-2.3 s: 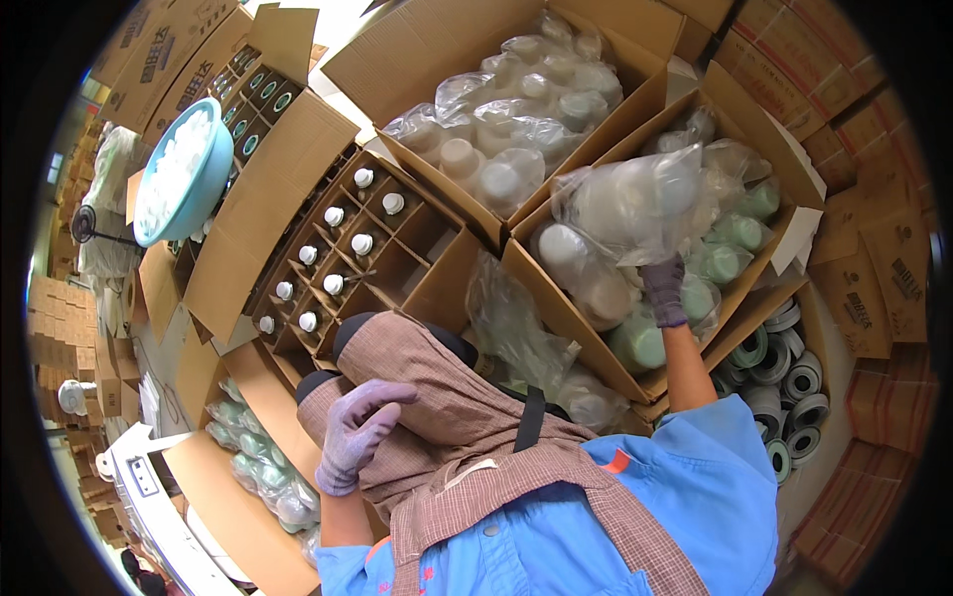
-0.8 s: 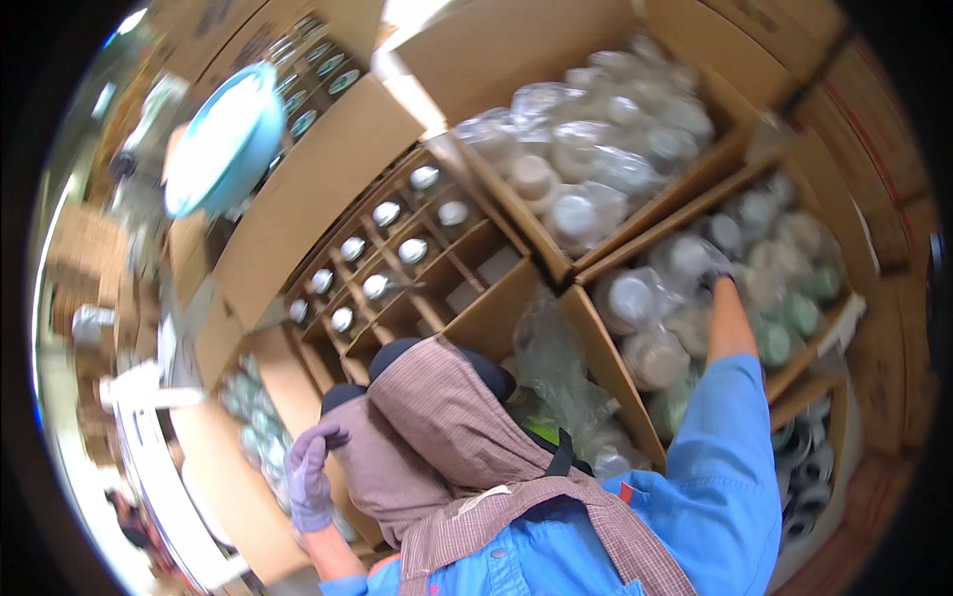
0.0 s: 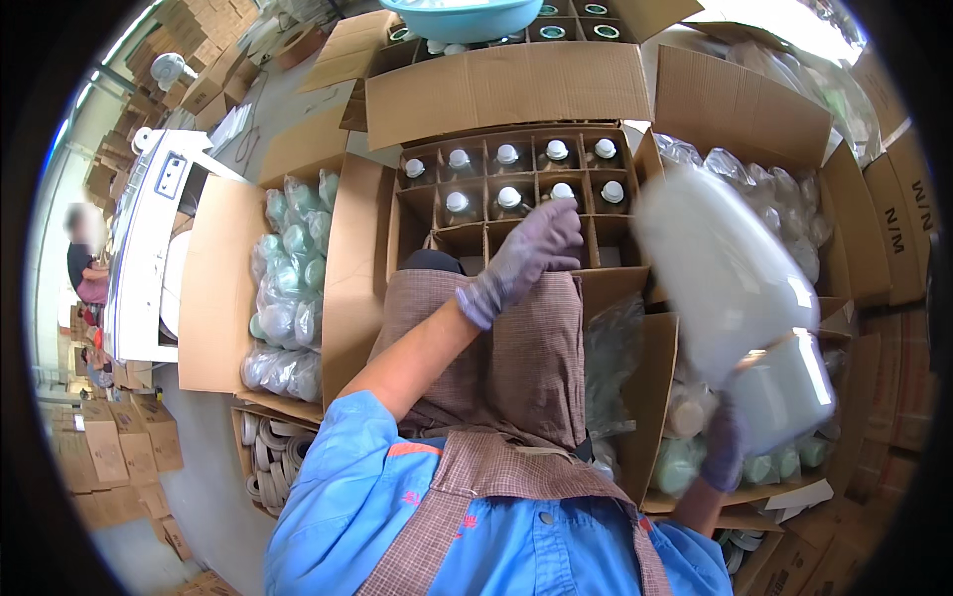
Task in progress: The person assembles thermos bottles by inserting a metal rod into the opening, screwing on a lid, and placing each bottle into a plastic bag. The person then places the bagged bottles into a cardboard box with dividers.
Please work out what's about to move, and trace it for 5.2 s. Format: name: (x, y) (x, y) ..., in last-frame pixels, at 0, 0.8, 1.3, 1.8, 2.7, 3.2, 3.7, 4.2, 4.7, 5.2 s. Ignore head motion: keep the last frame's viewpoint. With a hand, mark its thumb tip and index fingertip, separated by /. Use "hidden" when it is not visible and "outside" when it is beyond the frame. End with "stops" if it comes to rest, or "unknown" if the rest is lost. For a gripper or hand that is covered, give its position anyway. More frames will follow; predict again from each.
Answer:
grey thermos shell with handle: (730, 291) (418, 300) (428, 314) (440, 348) (540, 374) (560, 377) (575, 361) (549, 327) (546, 323) (551, 345)
silver glass liner with white stopper: (457, 206) (476, 212) (376, 175) (408, 225) hidden hidden hidden hidden hidden hidden
grey thermos cup lid: (777, 392) hidden hidden hidden (424, 426) (426, 416) (431, 420) stops
left hand: (565, 220)/(572, 205) (381, 295)/(398, 300) (358, 184)/(421, 181) (367, 250)/(420, 209) (433, 447)/(422, 358) (442, 445)/(423, 363) (464, 448)/(435, 346) (441, 342)/(400, 296) (428, 338)/(387, 271) (457, 407)/(443, 321)
right hand: (724, 383)/(738, 360) (474, 227)/(471, 204) (437, 215)/(388, 189) (405, 198)/(424, 136) (633, 351)/(622, 308) (661, 370)/(650, 347) (647, 371)/(651, 337) (632, 374)/(632, 327) (627, 367)/(630, 326) (666, 371)/(663, 348)

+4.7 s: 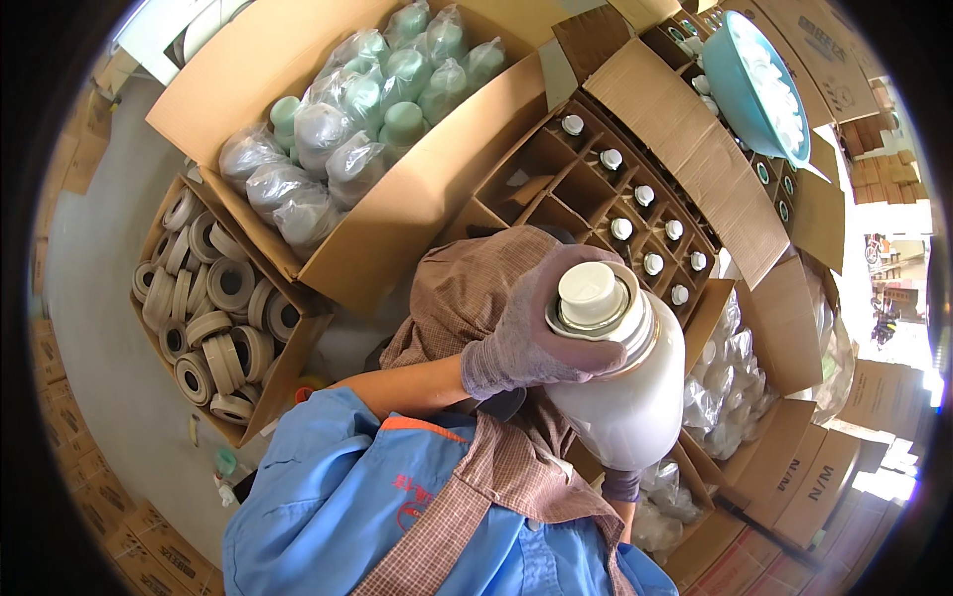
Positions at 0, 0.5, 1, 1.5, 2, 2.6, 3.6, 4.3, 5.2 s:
grey thermos shell with handle: (618, 372) (616, 395) (598, 432) (563, 365) (565, 367) (553, 353) (601, 398) (601, 398) (612, 380)
silver glass liner with white stopper: hidden hidden (619, 421) hidden hidden hidden (653, 342) (653, 342) hidden
grey round thermos base: hidden hidden hidden outside (478, 582) outside (828, 282) (698, 289) (670, 323)
left hand: (611, 360)/(611, 259) (539, 411)/(577, 322) (480, 324)/(493, 319) (575, 224)/(588, 235) (594, 213)/(610, 225) (559, 207)/(583, 216) (723, 287)/(782, 244) (619, 312)/(687, 249) (611, 219)/(624, 236)
right hand: (606, 426)/(634, 401) (658, 461)/(659, 441) (578, 487)/(606, 477) (653, 520)/(668, 529) (475, 593)/outside outside (727, 255)/(764, 224) (751, 289)/(724, 236) (571, 436)/(634, 334)

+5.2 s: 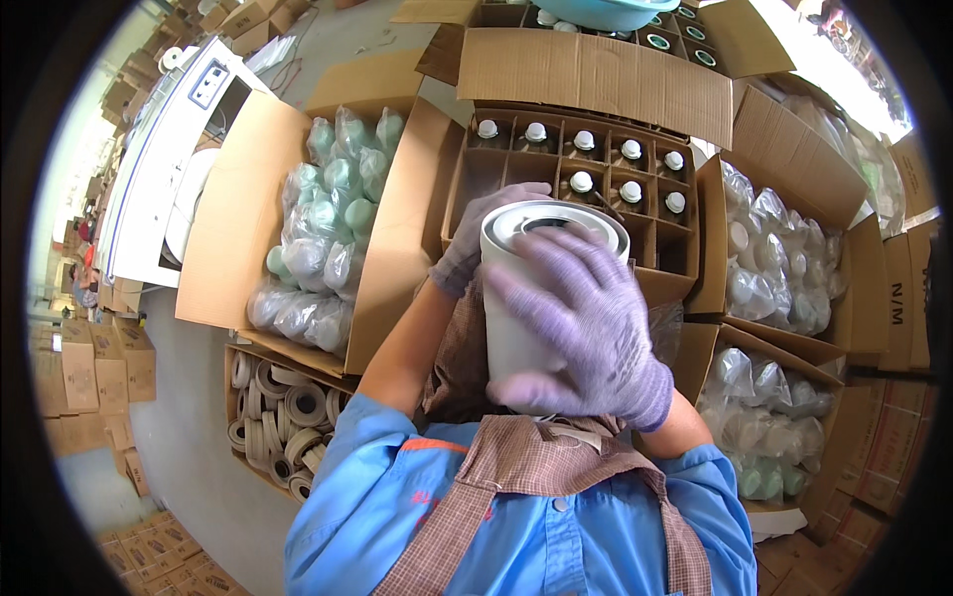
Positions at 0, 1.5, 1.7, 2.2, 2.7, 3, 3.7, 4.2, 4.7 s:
grey thermos shell with handle: (539, 316) (544, 311) (550, 312) (556, 303) (545, 296) (533, 316) (571, 349) (535, 327) (546, 350)
grey round thermos base: (554, 238) (548, 231) (559, 234) (563, 235) (550, 235) (546, 264) (616, 323) (551, 272) (590, 323)
two-pronged metal tool: (608, 209) (608, 209) (608, 209) (608, 209) (608, 209) (608, 209) (608, 209) (612, 210) (642, 271)
left hand: (508, 190)/(539, 194) (499, 190)/(519, 174) (462, 171)/(486, 150) (497, 202)/(514, 162) (511, 201)/(538, 174) (529, 172)/(591, 188) (516, 394)/(508, 320) (477, 346)/(480, 306) (490, 355)/(514, 310)
right hand: (513, 379)/(514, 268) (596, 312)/(576, 217) (639, 268)/(619, 190) (613, 254)/(584, 207) (611, 224)/(557, 199) (555, 365)/(528, 271) (641, 239)/(633, 226) (618, 214)/(618, 208) (655, 275)/(629, 235)

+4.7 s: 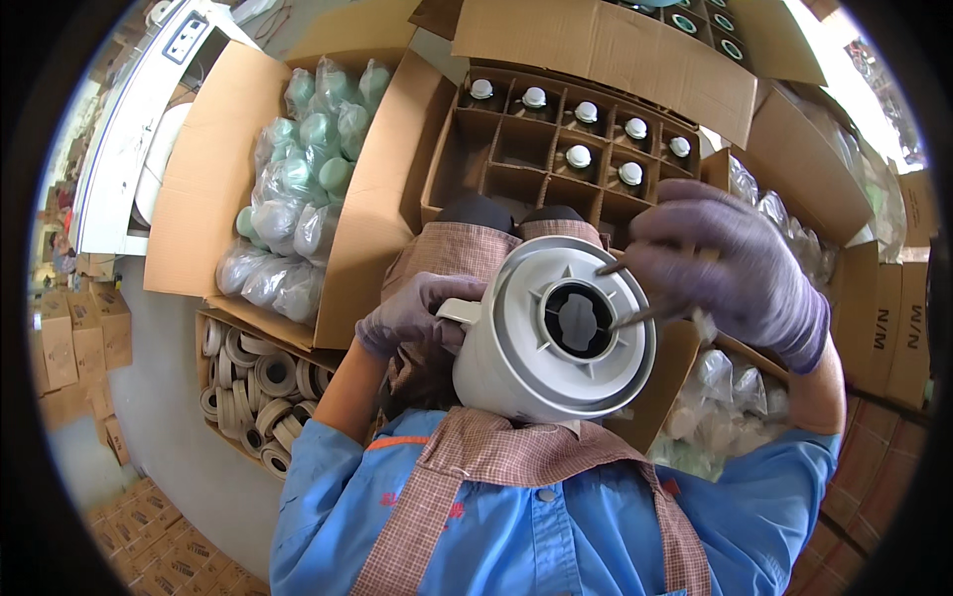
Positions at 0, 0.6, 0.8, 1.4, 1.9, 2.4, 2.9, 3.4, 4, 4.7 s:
grey thermos shell with handle: (524, 350) (536, 365) (536, 362) (532, 362) (573, 361) (547, 340) (545, 320) (544, 379) (521, 342) (506, 337)
grey thermos cup lid: hidden hidden hidden hidden hidden hidden hidden (436, 361) (564, 242) (538, 241)
grey round thermos base: (575, 323) (613, 352) (602, 360) (594, 364) (640, 343) (597, 297) (597, 285) (634, 424) hidden hidden
two-pronged metal tool: (648, 295) (639, 345) (646, 361) (626, 386) (651, 318) (622, 180) (596, 179) (615, 189) stops
clear plastic bag: hidden hidden hidden hidden hidden hidden hidden (789, 415) (789, 415) (785, 390)
left hand: (463, 351)/(492, 299) (477, 385)/(503, 319) (472, 380)/(503, 316) (472, 383)/(502, 318) (511, 400)/(517, 342) (490, 381)/(481, 313) (500, 361)/(495, 302) (424, 346)/(416, 314) (541, 186)/(567, 189) (489, 177)/(523, 161)
right hand: (660, 298)/(640, 252) (628, 344)/(655, 349) (644, 376)/(652, 348) (640, 383)/(628, 363) (637, 329)/(667, 331) (616, 181)/(620, 185) (598, 188)/(603, 188) (648, 388)/(633, 363) (766, 364)/(767, 356) (796, 385)/(796, 376)

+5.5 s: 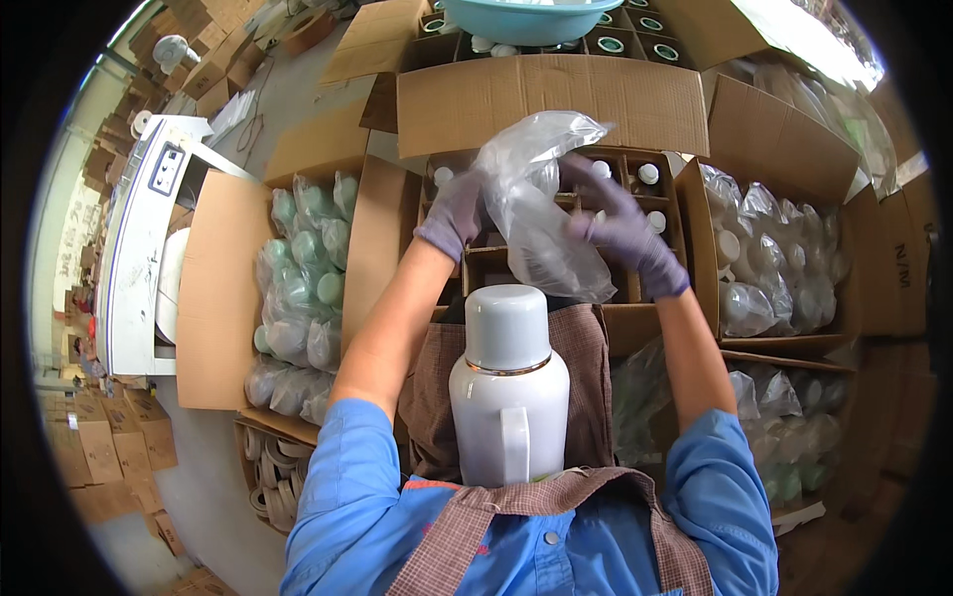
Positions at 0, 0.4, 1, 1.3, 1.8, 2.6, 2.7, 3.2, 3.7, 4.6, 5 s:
grey thermos shell with handle: (509, 410) (509, 410) (509, 410) (509, 410) (509, 410) (529, 412) (519, 405) (600, 412) (812, 422) (780, 388) (780, 388)
grey thermos cup lid: (506, 325) (506, 325) (506, 325) (506, 325) (506, 325) (550, 344) (529, 333) (688, 351) (747, 371) (791, 387) (791, 387)
clear plastic bag: (539, 201) (545, 236) (519, 340) (507, 371) (553, 388) (543, 405) (537, 398) (646, 410) (817, 421) (777, 389) (777, 389)
left hand: (499, 163)/(513, 168) (512, 228)/(505, 202) (437, 386)/(438, 374) (455, 464)/(450, 455) (457, 462)/(462, 448) (463, 523)/(477, 514) (456, 523)/(471, 513) (505, 516)/(515, 508) (716, 384)/(732, 357) (683, 363)/(698, 329) (690, 367)/(706, 338)
right hand: (557, 225)/(558, 162) (554, 197)/(546, 218) (574, 415)/(579, 395) (571, 441)/(573, 428) (572, 474)/(573, 468) (544, 436)/(586, 418) (537, 410)/(577, 392) (665, 443)/(655, 439) (778, 435)/(775, 437) (790, 401)/(784, 403) (766, 410)/(765, 406)

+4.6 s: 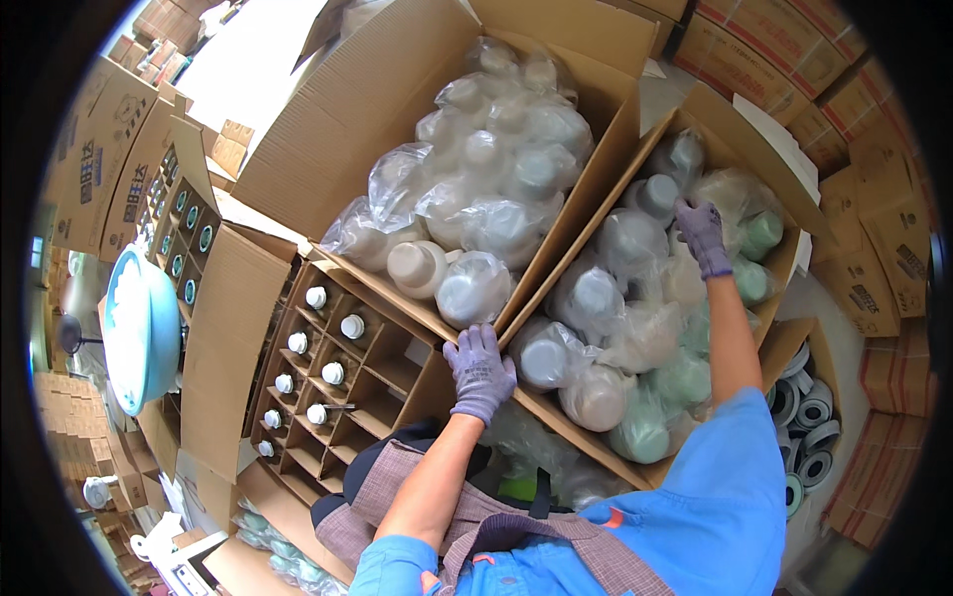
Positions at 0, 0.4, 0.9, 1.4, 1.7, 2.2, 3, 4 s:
grey thermos shell with handle: (652, 203) (677, 204) (596, 246) (363, 554) (349, 558) (358, 542) (385, 546) (517, 414)
silver glass liner with white stopper: (317, 413) (317, 413) (317, 413) (317, 413) (343, 376) (245, 465) (317, 567) hidden
grey thermos cup lid: (660, 192) (684, 192) (674, 322) hidden hidden hidden hidden outside
left hand: (512, 359)/(490, 324) (521, 355)/(503, 321) (412, 307)/(442, 298) (330, 595)/(329, 579) outside/(320, 570) (261, 471)/(290, 448) (288, 575)/(286, 512) outside/(403, 579)
right hand: (674, 219)/(672, 225) (674, 237)/(671, 233) (631, 352)/(633, 318) (324, 389)/(307, 377) (353, 376)/(338, 366) (273, 445)/(235, 453) (348, 564)/(303, 545) (556, 434)/(537, 422)

